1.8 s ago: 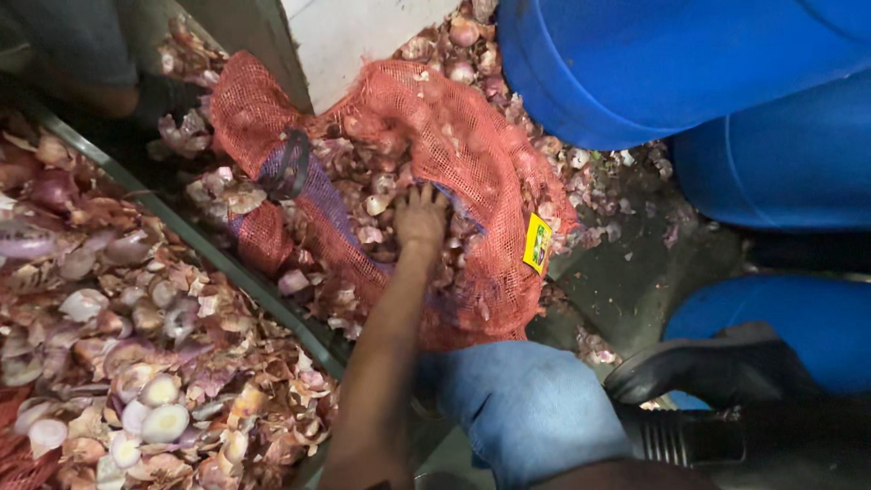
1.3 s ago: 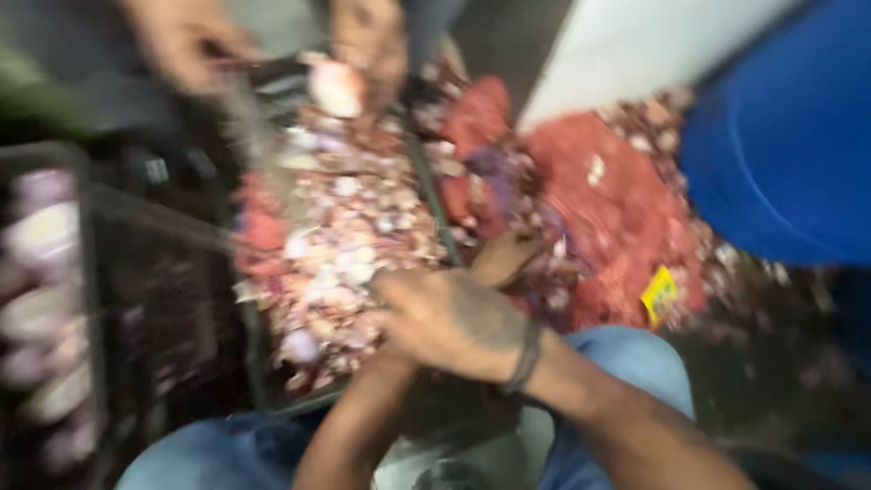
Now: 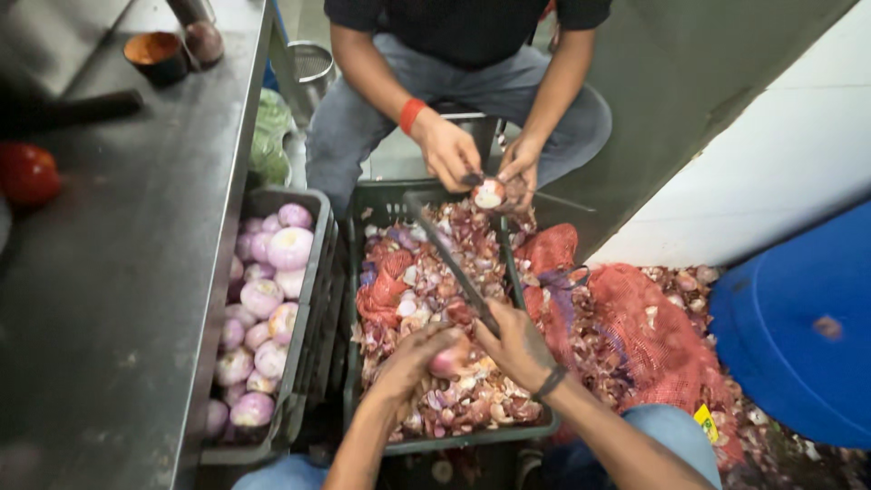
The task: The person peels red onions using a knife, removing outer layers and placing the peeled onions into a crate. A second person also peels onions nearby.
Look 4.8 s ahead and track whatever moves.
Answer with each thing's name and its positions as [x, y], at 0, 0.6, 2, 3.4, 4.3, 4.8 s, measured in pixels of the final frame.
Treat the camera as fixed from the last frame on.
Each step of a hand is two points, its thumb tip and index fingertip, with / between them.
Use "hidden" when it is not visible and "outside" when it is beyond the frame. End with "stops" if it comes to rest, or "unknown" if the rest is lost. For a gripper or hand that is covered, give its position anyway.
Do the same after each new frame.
long knife: [460, 276] [440, 301] [456, 306] [436, 359] [458, 290] [458, 318]
red onion: [448, 354] [438, 344] [423, 324] [399, 320] [443, 332] [424, 324]
left hand: [443, 328]/[456, 328] [434, 316]/[446, 313] [400, 294]/[435, 308] [374, 297]/[409, 313] [439, 309]/[443, 323] [396, 293]/[438, 309]
right hand: [474, 323]/[462, 306] [455, 362]/[461, 329] [468, 356]/[463, 355] [444, 387]/[443, 399] [460, 349]/[463, 321] [472, 360]/[462, 367]

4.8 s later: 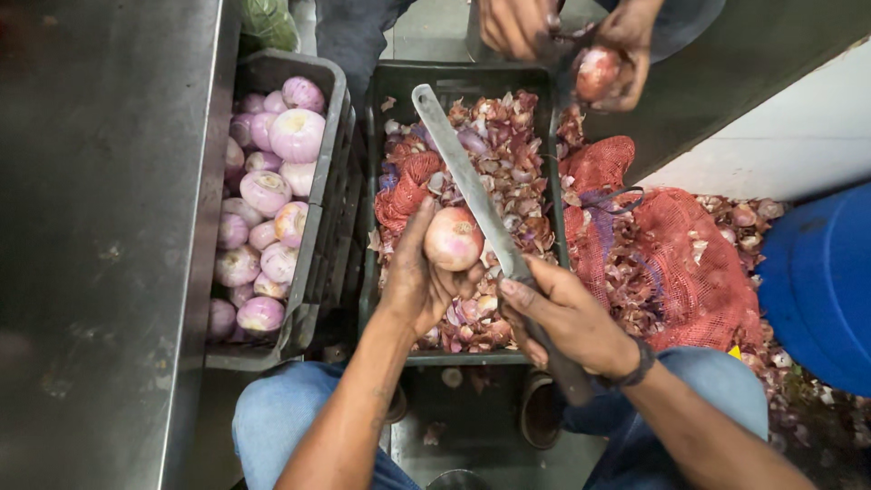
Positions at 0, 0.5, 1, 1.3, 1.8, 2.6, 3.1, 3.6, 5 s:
long knife: [495, 234] [486, 257] [476, 262] [460, 274] [487, 194] [490, 189] [489, 186] [467, 195] [475, 197]
red onion: [453, 238] [441, 250] [455, 255] [470, 251] [454, 236] [443, 237] [480, 255] [465, 240] [458, 246]
left hand: [423, 198]/[471, 222] [414, 209]/[455, 227] [419, 215]/[456, 217] [435, 209]/[474, 220] [440, 207]/[457, 216] [412, 211]/[451, 219] [450, 234]/[460, 244] [487, 264]/[465, 223] [477, 268]/[465, 224]
right hand: [507, 285]/[494, 290] [498, 305]/[491, 314] [481, 304]/[476, 318] [471, 307]/[470, 323] [497, 276]/[515, 235] [513, 260]/[518, 242] [489, 283]/[499, 230] [498, 271]/[506, 246] [504, 250]/[517, 242]

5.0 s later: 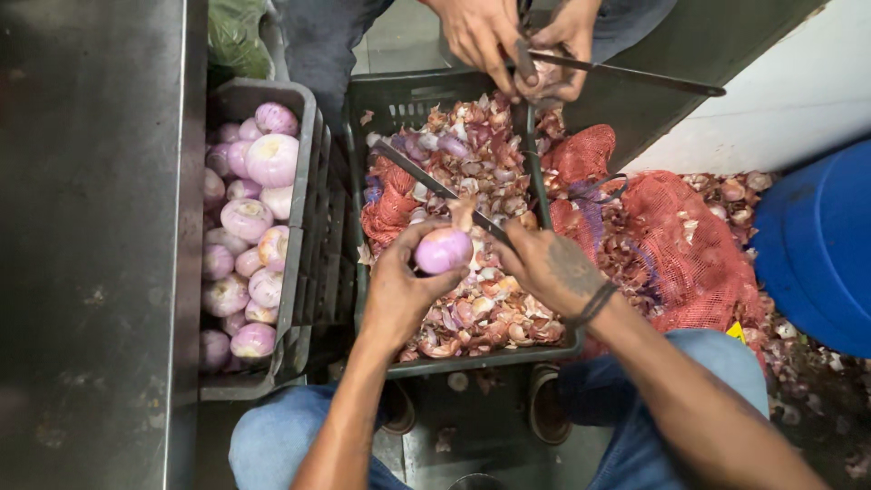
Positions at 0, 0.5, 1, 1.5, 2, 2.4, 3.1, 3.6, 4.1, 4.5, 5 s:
long knife: [457, 201] [479, 182] [462, 195] [474, 185] [455, 207] [495, 180] [454, 198] [467, 191] [467, 187] [492, 187] [427, 212]
red onion: [444, 252] [446, 250] [451, 253] [451, 256] [451, 255] [457, 257] [441, 247] [439, 242] [448, 249] [461, 257] [435, 246]
left hand: [465, 272]/[449, 229] [455, 270]/[445, 223] [458, 276]/[451, 225] [456, 280]/[452, 229] [453, 279]/[453, 227] [465, 281]/[450, 235] [462, 266]/[445, 226] [455, 262]/[432, 217] [453, 274]/[449, 227] [470, 282]/[455, 238] [450, 256]/[439, 227]
right hand: [491, 251]/[504, 242] [506, 240]/[515, 239] [504, 259]/[516, 246] [497, 256]/[504, 248] [496, 261]/[506, 250] [497, 242]/[500, 242] [485, 251]/[498, 242] [495, 249]/[507, 239] [493, 248]/[501, 237] [487, 240]/[487, 235] [482, 257]/[493, 250]

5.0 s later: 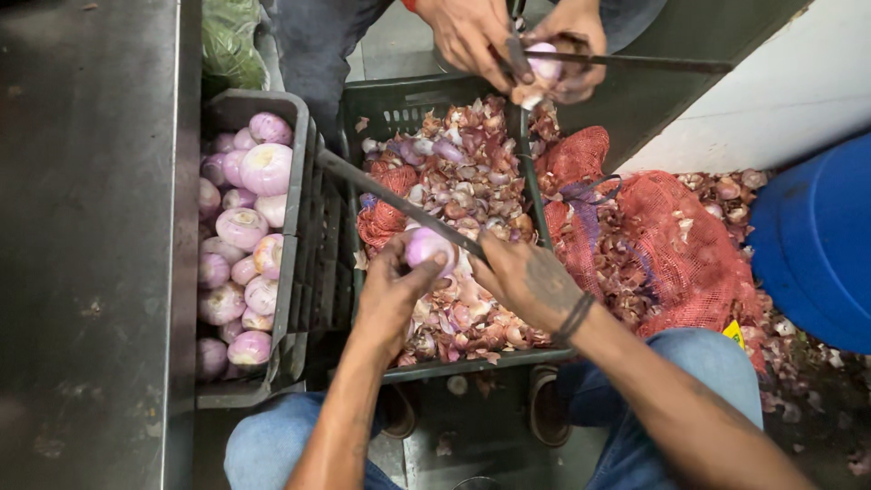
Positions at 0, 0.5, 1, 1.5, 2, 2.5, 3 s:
long knife: [422, 216] [414, 219] [450, 202] [467, 199] [468, 202] [468, 228] [445, 255]
red onion: [430, 250] [429, 249] [417, 258] [448, 285] [394, 229] hidden hidden
left hand: [444, 260]/[434, 232] [428, 249]/[425, 228] [408, 251]/[417, 236] [447, 294]/[438, 237] [411, 235]/[379, 195] [237, 196]/[194, 149] [211, 209]/[190, 204]
right hand: [477, 260]/[488, 253] [469, 271]/[479, 262] [470, 257]/[485, 255] [465, 249]/[464, 250] [498, 254]/[512, 244] [487, 272]/[498, 253] [480, 297]/[489, 289]

